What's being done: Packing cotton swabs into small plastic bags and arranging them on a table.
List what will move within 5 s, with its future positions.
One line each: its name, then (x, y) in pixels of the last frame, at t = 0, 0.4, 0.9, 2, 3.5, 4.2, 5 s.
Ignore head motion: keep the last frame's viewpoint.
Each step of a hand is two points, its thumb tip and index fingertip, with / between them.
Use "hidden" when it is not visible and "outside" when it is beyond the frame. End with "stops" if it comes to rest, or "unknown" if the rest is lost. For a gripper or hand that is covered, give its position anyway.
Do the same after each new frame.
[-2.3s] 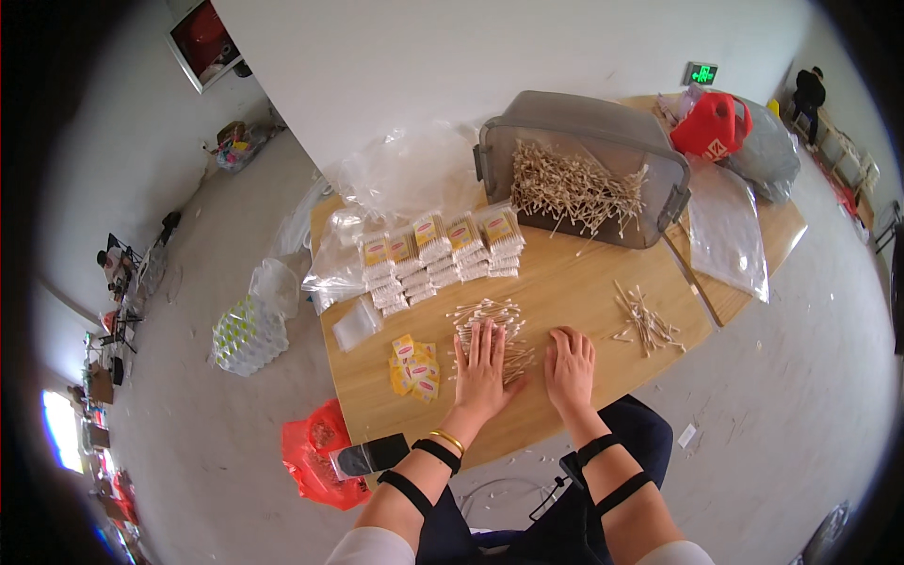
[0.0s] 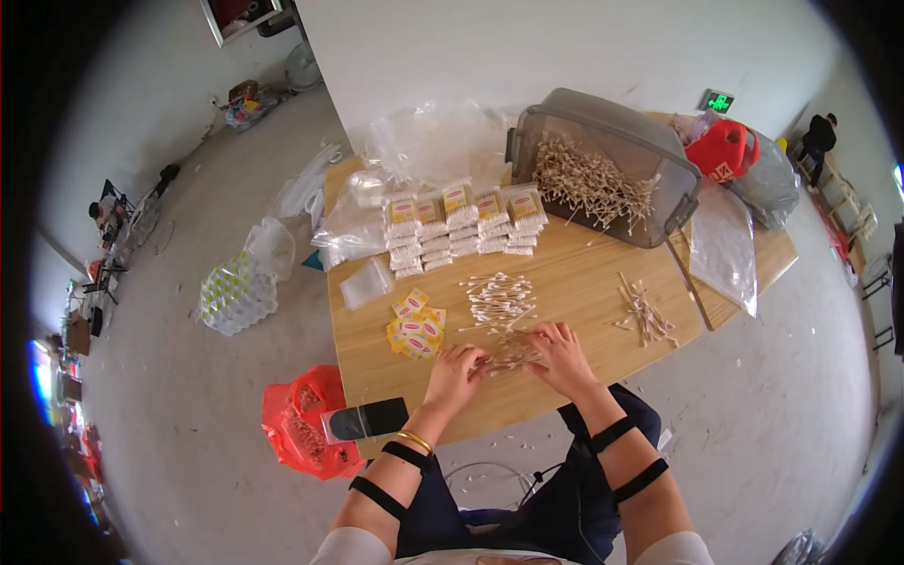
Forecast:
bunch of cotton swabs: (506, 356) (503, 357) (502, 362) (497, 359) (502, 369) (489, 364) (491, 364)
left hand: (486, 368)/(486, 357) (480, 362)/(481, 358) (488, 357)/(490, 353) (504, 384)/(486, 345) (502, 391)/(482, 348) (489, 378)/(464, 330) (466, 339)/(465, 336)
right hand: (530, 367)/(527, 342) (530, 364)/(528, 352) (516, 373)/(516, 365) (514, 372)/(510, 362) (522, 340)/(518, 329) (503, 347)/(502, 343) (518, 360)/(507, 349)

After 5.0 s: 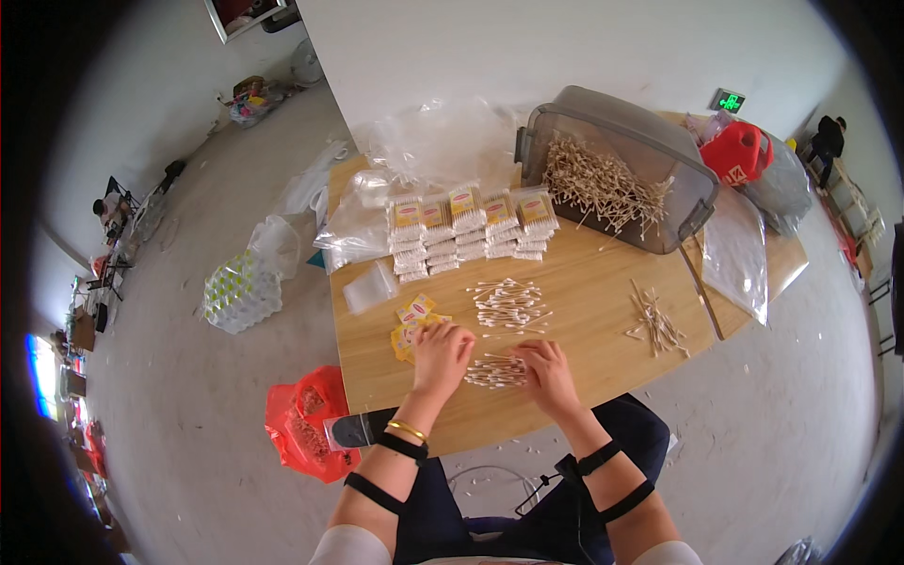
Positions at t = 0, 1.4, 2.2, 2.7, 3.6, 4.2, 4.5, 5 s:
bunch of cotton swabs: (496, 371) (499, 366) (503, 368) (505, 363) (499, 354) (495, 348) stops
left hand: (470, 345)/(469, 342) (512, 381)/(501, 337) (531, 394)/(502, 341) (534, 396)/(499, 344) unknown
right hand: (523, 367)/(513, 356) (514, 353)/(514, 333) (557, 349)/(559, 331) stops

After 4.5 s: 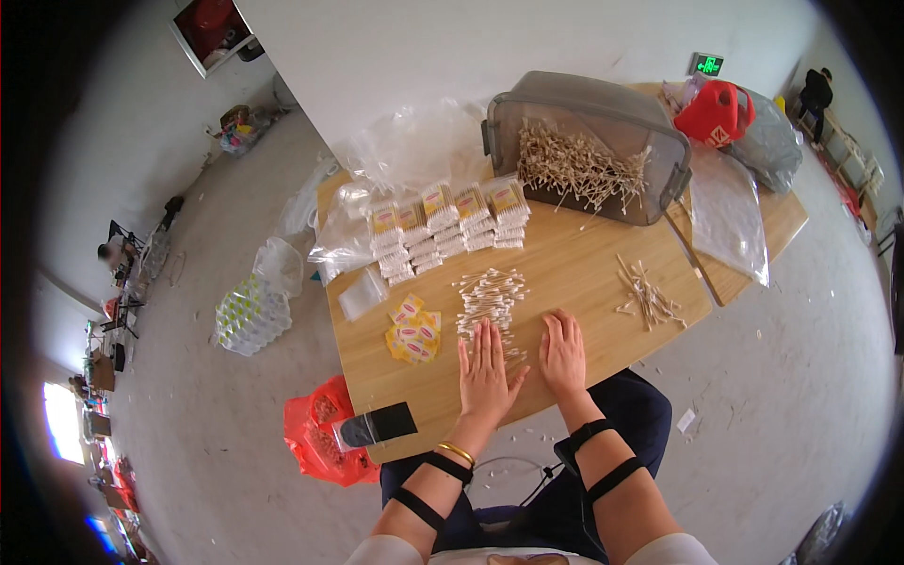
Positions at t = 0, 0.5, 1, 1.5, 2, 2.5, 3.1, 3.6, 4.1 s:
bunch of cotton swabs: (492, 339) (488, 337) (492, 360) (492, 357) (495, 364) (501, 373) (501, 367) (495, 352) (499, 358)
left hand: (527, 368)/(490, 329) (521, 366)/(486, 323) (519, 391)/(495, 345) (502, 374)/(489, 337) (519, 391)/(499, 350) (517, 412)/(500, 364) (522, 403)/(501, 353) (509, 373)/(464, 324) (475, 347)/(440, 319)
right hand: (546, 336)/(547, 317) (543, 335)/(544, 316) (545, 334)/(545, 316) (515, 394)/(521, 387) (525, 377)/(528, 368) (537, 361)/(533, 351) (544, 365)/(540, 353) (541, 356)/(540, 339) (529, 336)/(529, 311)

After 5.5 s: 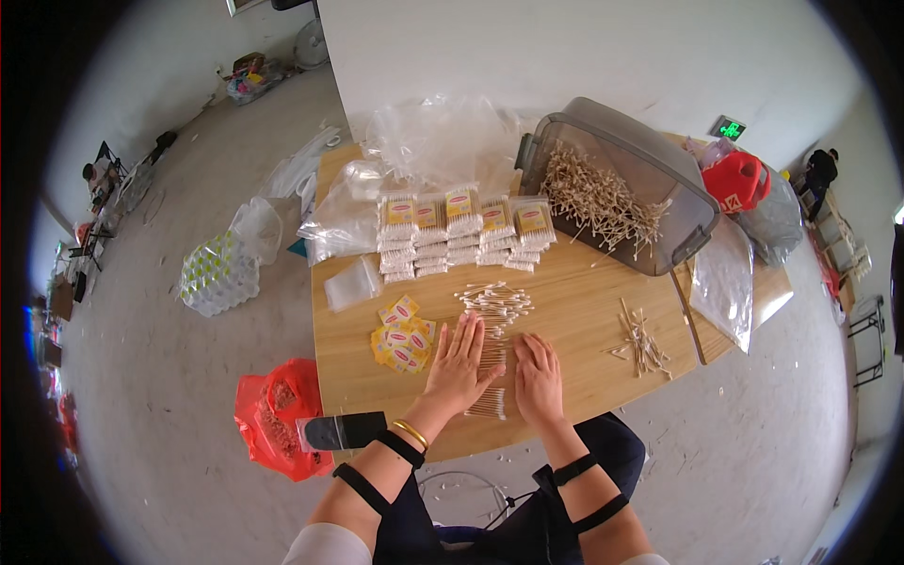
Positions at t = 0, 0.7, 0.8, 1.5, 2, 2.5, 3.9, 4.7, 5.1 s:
bunch of cotton swabs: hidden hidden hidden (480, 387) (483, 393) (487, 398) (488, 409) (479, 406) (479, 410)
right hand: (522, 365)/(517, 339) (524, 373)/(528, 342) (526, 371)/(527, 344) (507, 403)/(505, 384) (525, 414)/(532, 385) (517, 415)/(512, 394) (499, 422)/(503, 388) (476, 427)/(498, 387) (467, 425)/(489, 385)

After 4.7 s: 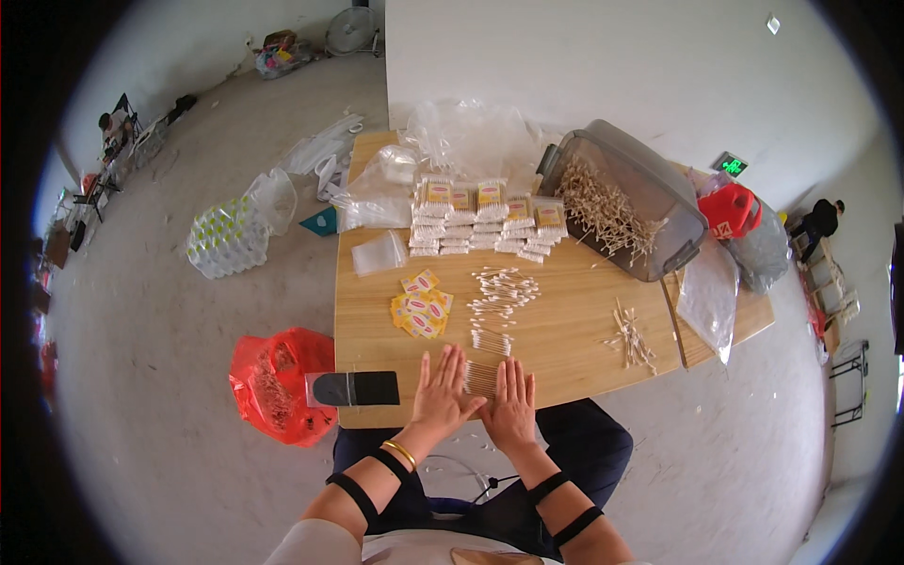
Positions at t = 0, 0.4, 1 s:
left hand: (487, 399)/(461, 353) (490, 410)/(479, 364) (485, 381)/(482, 344)

